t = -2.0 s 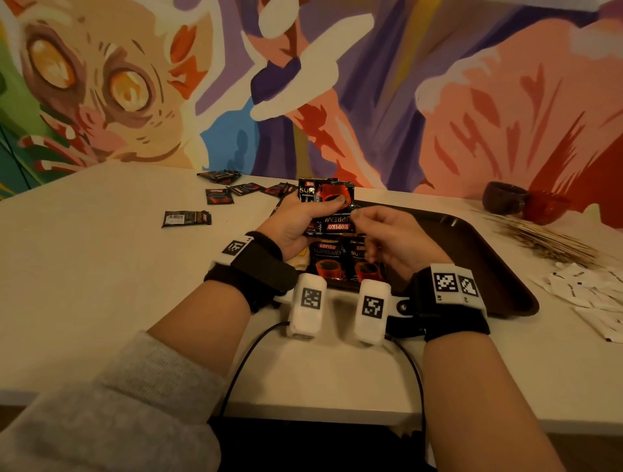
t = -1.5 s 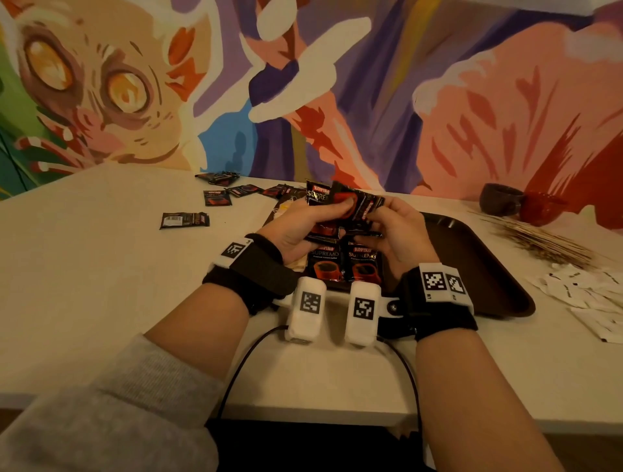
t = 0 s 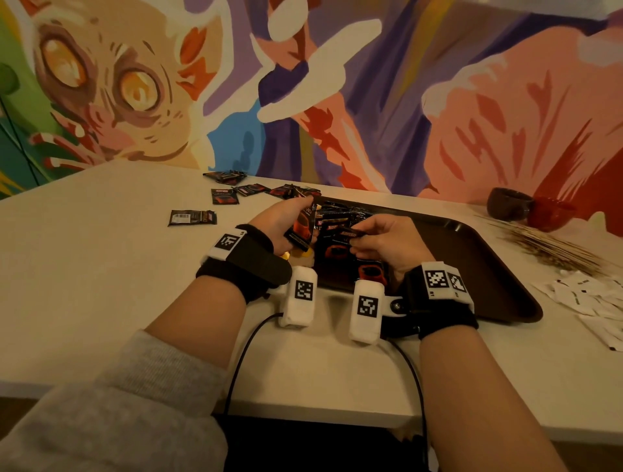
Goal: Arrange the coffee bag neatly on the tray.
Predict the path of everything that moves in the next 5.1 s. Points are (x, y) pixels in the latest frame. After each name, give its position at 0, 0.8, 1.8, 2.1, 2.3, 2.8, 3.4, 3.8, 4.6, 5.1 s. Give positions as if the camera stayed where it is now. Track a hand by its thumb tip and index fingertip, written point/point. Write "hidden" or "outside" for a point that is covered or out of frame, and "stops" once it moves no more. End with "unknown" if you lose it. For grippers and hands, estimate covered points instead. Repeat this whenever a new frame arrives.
small stack of black coffee sachets: (305, 224) (309, 219) (314, 195) (319, 186) (306, 211) (298, 204) (307, 228) (328, 221) (347, 216) (342, 223)
black and red coffee sachet: (340, 239) (338, 238) (337, 254) (337, 254) hidden hidden hidden hidden hidden hidden
black and red coffee sachet: hidden hidden (330, 202) (332, 213) (338, 238) (340, 241) (340, 243) (329, 267) stops
left hand: (313, 199)/(317, 211) (322, 198)/(332, 206) (336, 192)/(342, 191) (345, 213)/(348, 197) (321, 186)/(329, 200) (303, 209)/(319, 197) (308, 229)/(328, 226) (332, 221)/(342, 216) (338, 221)/(343, 204) (339, 223)/(342, 202)
right hand: (351, 243)/(351, 231) (347, 236)/(350, 217) (339, 216)/(339, 206) (335, 223)/(337, 217) (342, 243)/(351, 236) (344, 252)/(353, 246) (364, 208)/(362, 211) (356, 210)/(350, 222) (352, 218)/(361, 201) (341, 231)/(341, 210)

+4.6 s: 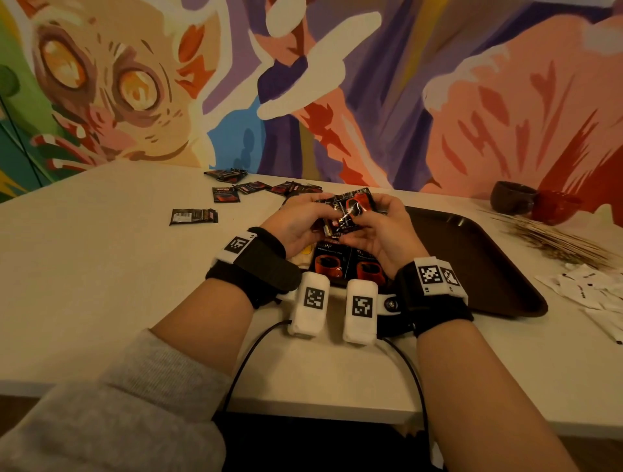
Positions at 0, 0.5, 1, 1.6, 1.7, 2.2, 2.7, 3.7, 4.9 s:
small stack of black coffee sachets: (348, 212) (342, 219) (334, 233) (339, 242) (337, 246) (335, 250) stops
left hand: (339, 217)/(344, 200) (340, 219)/(343, 198) (311, 184)/(322, 194) (320, 198)/(328, 202) (327, 222)/(328, 205) (334, 251)/(321, 207) (335, 236)/(341, 209) (328, 164)/(326, 197) (345, 206)/(351, 205)
right hand: (353, 214)/(362, 197) (342, 228)/(342, 206) (342, 242)/(345, 230) (347, 257)/(359, 249) (343, 259)/(349, 249) (363, 255)/(387, 231) (365, 242)/(369, 231) (365, 188)/(364, 205) (372, 203)/(367, 230)

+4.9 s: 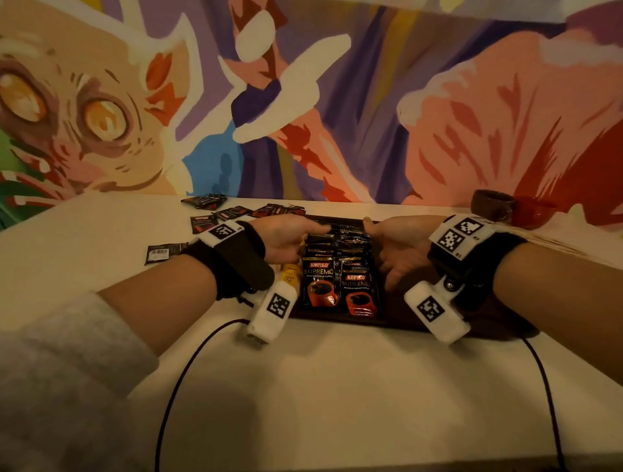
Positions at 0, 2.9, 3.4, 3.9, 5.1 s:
large bunch of black coffee sachets: (235, 211) hidden (207, 254) (201, 255) (206, 241)
black coffee sachet with barcode: (165, 253) hidden (203, 277) (212, 277) (229, 286)

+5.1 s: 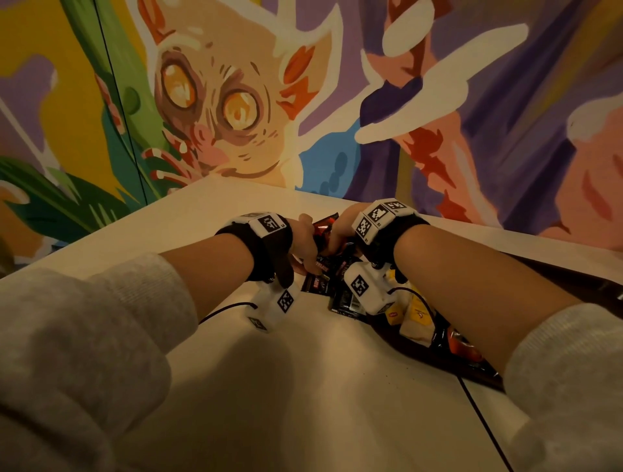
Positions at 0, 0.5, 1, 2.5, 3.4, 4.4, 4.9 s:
large bunch of black coffee sachets: (331, 249) (375, 178) (509, 241) (497, 236) (500, 238) (507, 244) (499, 248)
left hand: (314, 275)/(314, 234) (328, 135)/(337, 166) (476, 306)/(510, 267) (504, 241)/(515, 230) (500, 229)/(511, 224) (511, 248)/(520, 233) (504, 241)/(515, 225)
right hand: (326, 253)/(333, 246) (362, 178)/(366, 166) (505, 229)/(491, 219) (543, 264)/(553, 254) (574, 251)/(550, 247) (552, 255)/(536, 244) (531, 264)/(522, 247)

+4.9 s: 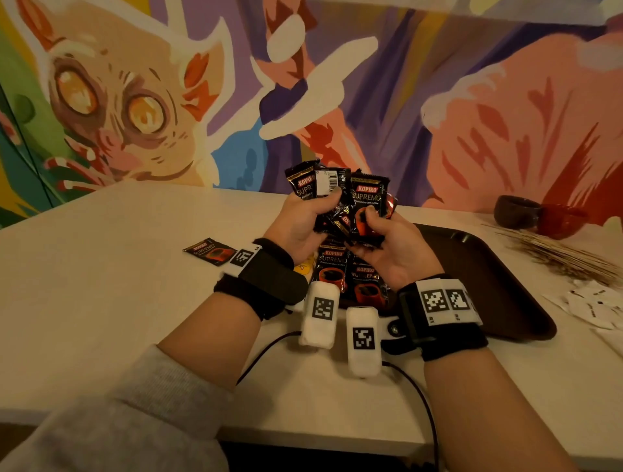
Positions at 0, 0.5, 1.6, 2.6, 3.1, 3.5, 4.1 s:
large bunch of black coffee sachets: (341, 200) (345, 202) (331, 202) (335, 206) (335, 207) (332, 208) (323, 210)
left hand: (340, 194)/(348, 182) (339, 187)/(350, 186) (347, 193)/(360, 194) (323, 150)/(364, 185) (352, 191)/(365, 198) (341, 174)/(362, 188) (338, 218)/(347, 208)
right hand: (363, 209)/(359, 199) (365, 209)/(363, 196) (331, 209)/(369, 167) (316, 245)/(337, 175) (312, 247)/(341, 170) (315, 246)/(330, 173) (346, 207)/(352, 210)

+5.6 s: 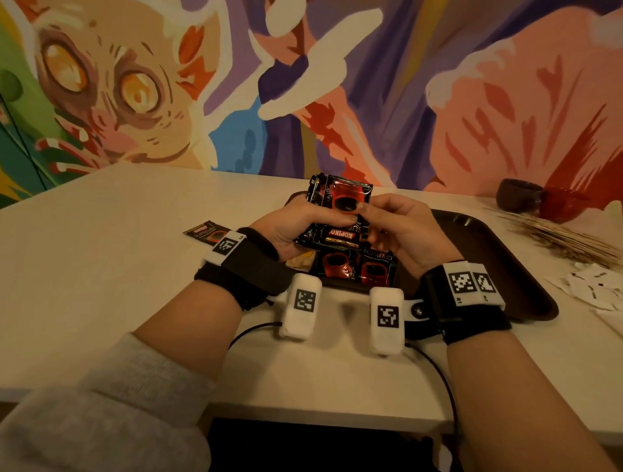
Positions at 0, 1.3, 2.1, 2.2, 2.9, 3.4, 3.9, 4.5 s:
large bunch of black coffee sachets: (336, 211) (340, 238) (329, 213) (330, 211) (340, 207) (333, 205) (336, 208) (325, 201)
black and red coffee sachet: (347, 209) (403, 232) (378, 259) (377, 262) (378, 268) (378, 268) (378, 268) hidden
black and red coffee sachet: hidden hidden hidden hidden (355, 208) (384, 198) (377, 215) (380, 260)
left hand: (356, 222)/(366, 206) (365, 230)/(370, 238) (347, 201)/(351, 205) (343, 202)/(349, 204) (359, 200)/(364, 197) (357, 182)/(362, 195) (364, 221)/(372, 203) (341, 173)/(346, 188)
right hand: (361, 206)/(360, 208) (406, 233)/(419, 225) (387, 259)/(392, 248) (392, 251)/(399, 237) (355, 239)/(359, 233) (402, 196)/(404, 182) (383, 201)/(379, 195) (380, 258)/(384, 250)

